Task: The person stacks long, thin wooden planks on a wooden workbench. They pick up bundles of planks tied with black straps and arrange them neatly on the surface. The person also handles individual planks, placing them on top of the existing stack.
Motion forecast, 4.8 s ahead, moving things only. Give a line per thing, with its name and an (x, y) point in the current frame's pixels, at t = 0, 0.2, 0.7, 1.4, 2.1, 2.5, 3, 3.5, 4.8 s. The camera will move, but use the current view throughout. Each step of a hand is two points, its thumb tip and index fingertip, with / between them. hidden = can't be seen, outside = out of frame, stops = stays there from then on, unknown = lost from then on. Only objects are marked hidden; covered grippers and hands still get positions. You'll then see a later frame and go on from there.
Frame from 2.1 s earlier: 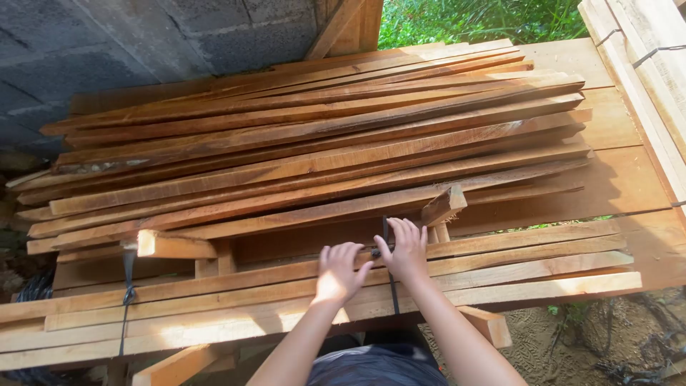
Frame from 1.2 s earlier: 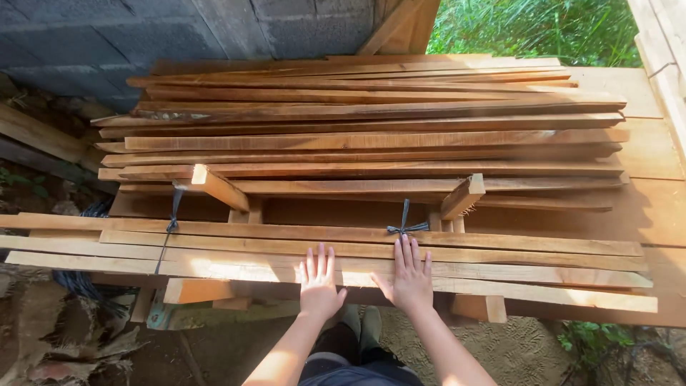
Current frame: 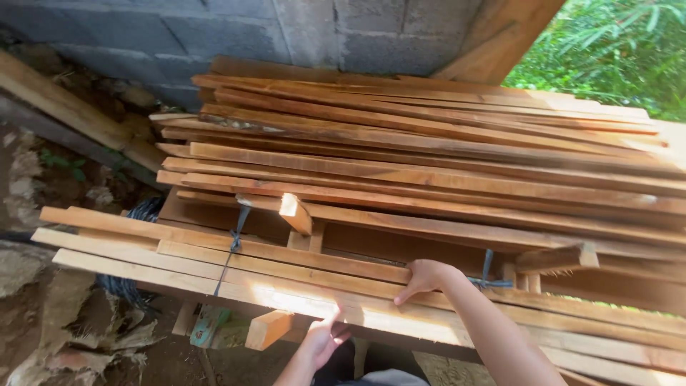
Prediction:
bundle of wooden planks tied with black straps: (359, 295) (361, 297) (382, 297) (319, 284) (306, 271) (307, 277) (372, 298) (379, 302) (387, 326)
left hand: (336, 312)/(345, 311) (335, 314)/(344, 314) (357, 310)/(364, 310) (195, 292)/(209, 294) (212, 272)/(233, 262) (212, 275)/(231, 272) (321, 315)/(325, 315) (330, 301)/(342, 299) (364, 359)/(369, 371)
right hand: (399, 306)/(412, 281) (392, 301)/(404, 273) (406, 298)/(416, 270) (234, 244)/(243, 224) (216, 239)/(236, 243) (214, 235)/(228, 222) (371, 274)/(384, 251) (376, 287)/(387, 277) (392, 349)/(407, 310)

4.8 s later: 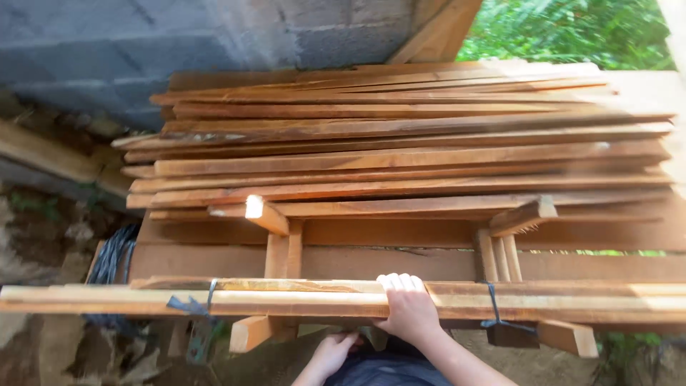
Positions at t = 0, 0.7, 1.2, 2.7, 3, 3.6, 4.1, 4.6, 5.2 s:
bundle of wooden planks tied with black straps: (370, 300) (410, 282) (431, 282) (364, 301) (332, 297) (342, 293) (340, 291) (347, 290) (358, 295)
left hand: (353, 334)/(360, 345) (527, 255)/(506, 267) (536, 266)/(502, 268) (301, 319)/(315, 318) (268, 298)/(299, 285) (273, 290)/(302, 287) (273, 287)/(300, 285) (288, 292)/(308, 296) (316, 285)/(332, 287)
right hand: (373, 316)/(383, 279) (528, 305)/(500, 295) (550, 281)/(513, 271) (315, 299)/(331, 293) (259, 301)/(292, 298) (274, 281)/(289, 280) (299, 271)/(293, 276) (338, 255)/(353, 265) (360, 266)/(370, 276)

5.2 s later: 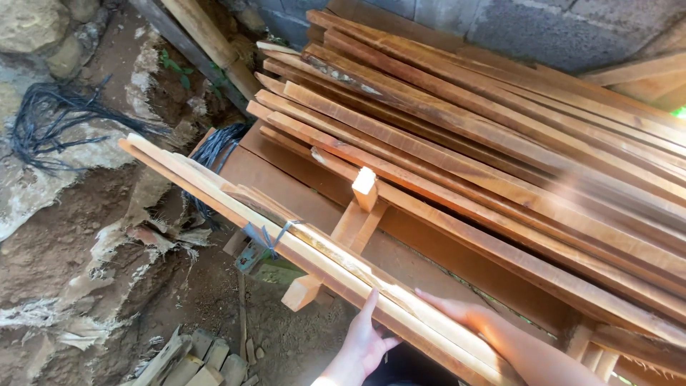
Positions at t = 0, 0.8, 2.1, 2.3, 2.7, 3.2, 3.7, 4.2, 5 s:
bundle of wooden planks tied with black straps: (402, 316) (431, 310) (486, 337) (492, 342) (482, 336) (482, 337) (470, 328) (447, 326) (424, 310)
left hand: (373, 292)/(384, 298) (398, 314)/(389, 326) outside/(560, 361) outside/(566, 359) outside/(564, 352) outside/(563, 355) (458, 328)/(463, 293) (443, 327)/(448, 294) (362, 284)/(371, 297)
right hand: (421, 292)/(421, 302) (444, 298)/(444, 290) outside outside outside outside outside/(541, 383) (486, 329)/(510, 319) (434, 301)/(456, 297)

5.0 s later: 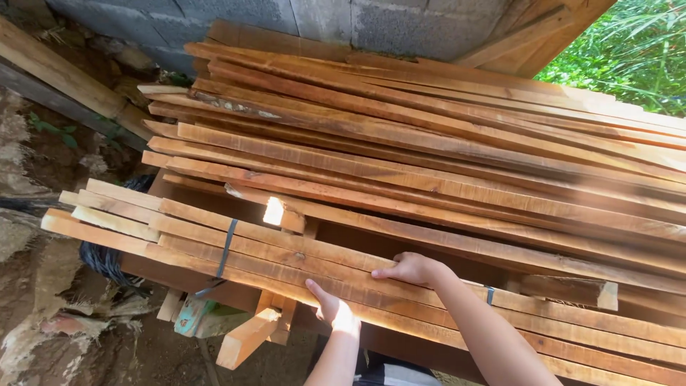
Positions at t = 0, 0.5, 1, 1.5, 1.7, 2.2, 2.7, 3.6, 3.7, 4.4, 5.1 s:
bundle of wooden planks tied with black straps: (370, 287) (375, 291) (376, 295) (371, 322) (379, 325) (426, 324) (450, 328) (435, 340) (398, 330) (387, 325) (359, 321)
left hand: (305, 284)/(321, 293) (306, 282)/(317, 295) (321, 305)/(337, 294) (330, 324)/(342, 322) (398, 369)/(400, 376) (575, 328)/(546, 325) (596, 348)/(548, 328) (417, 351)/(424, 299) (381, 348)/(396, 300) (373, 336)/(385, 303) (295, 323)/(334, 302)
right hand: (374, 276)/(398, 265) (406, 282)/(426, 269) (408, 306)/(439, 286) (411, 356)/(436, 322) (406, 354)/(441, 320) (570, 382)/(529, 355) (608, 371)/(545, 335) (472, 384)/(494, 347) (443, 378)/(460, 323) (422, 373)/(429, 333) (344, 311)/(352, 299)

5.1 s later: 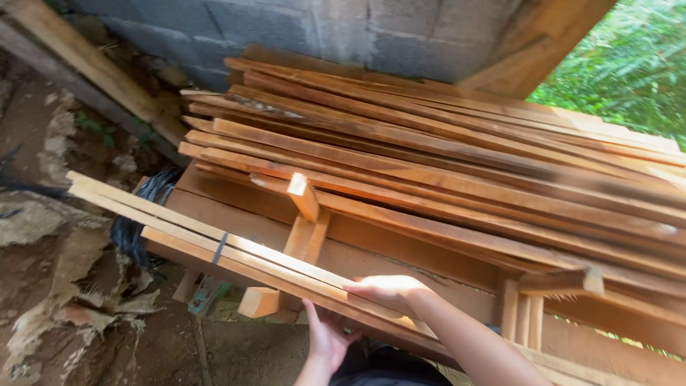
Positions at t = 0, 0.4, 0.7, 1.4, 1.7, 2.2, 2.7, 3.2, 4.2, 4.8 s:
bundle of wooden planks tied with black straps: (359, 306) (345, 297) (343, 295) (351, 301) (357, 299) (363, 283) (372, 280) (388, 284) (409, 282) (416, 281)
left hand: (300, 302)/(336, 292) (296, 301)/(338, 282) (307, 295)/(330, 286) (351, 295)/(349, 310) (354, 300)/(348, 299) (349, 290)/(355, 296) (341, 275)/(350, 283) (432, 328)/(427, 289) (486, 275)/(442, 270) (460, 272)/(453, 252)
right hand: (346, 288)/(354, 286) (340, 280)/(343, 279) (351, 259)/(346, 274) (396, 285)/(412, 302) (403, 285)/(418, 299) (400, 265)/(427, 280) (401, 262)/(425, 261) (473, 337)/(449, 352) (539, 328)/(498, 326) (466, 331)/(454, 344)

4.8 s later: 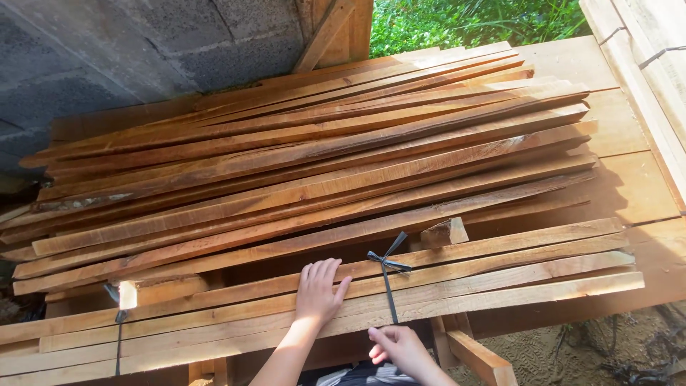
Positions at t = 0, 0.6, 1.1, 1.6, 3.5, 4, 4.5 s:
bundle of wooden planks tied with black straps: (311, 309) (312, 314) (292, 317) (288, 324) (325, 366) outside outside
left hand: (348, 278)/(337, 260) (318, 272)/(317, 280) (279, 320)/(250, 307) (252, 340)/(222, 335) outside unknown
right hand: (373, 331)/(371, 346) (328, 274)/(348, 279) (316, 284)/(350, 282) (308, 290)/(335, 279) (391, 333)/(421, 305) outside/(645, 340) outside

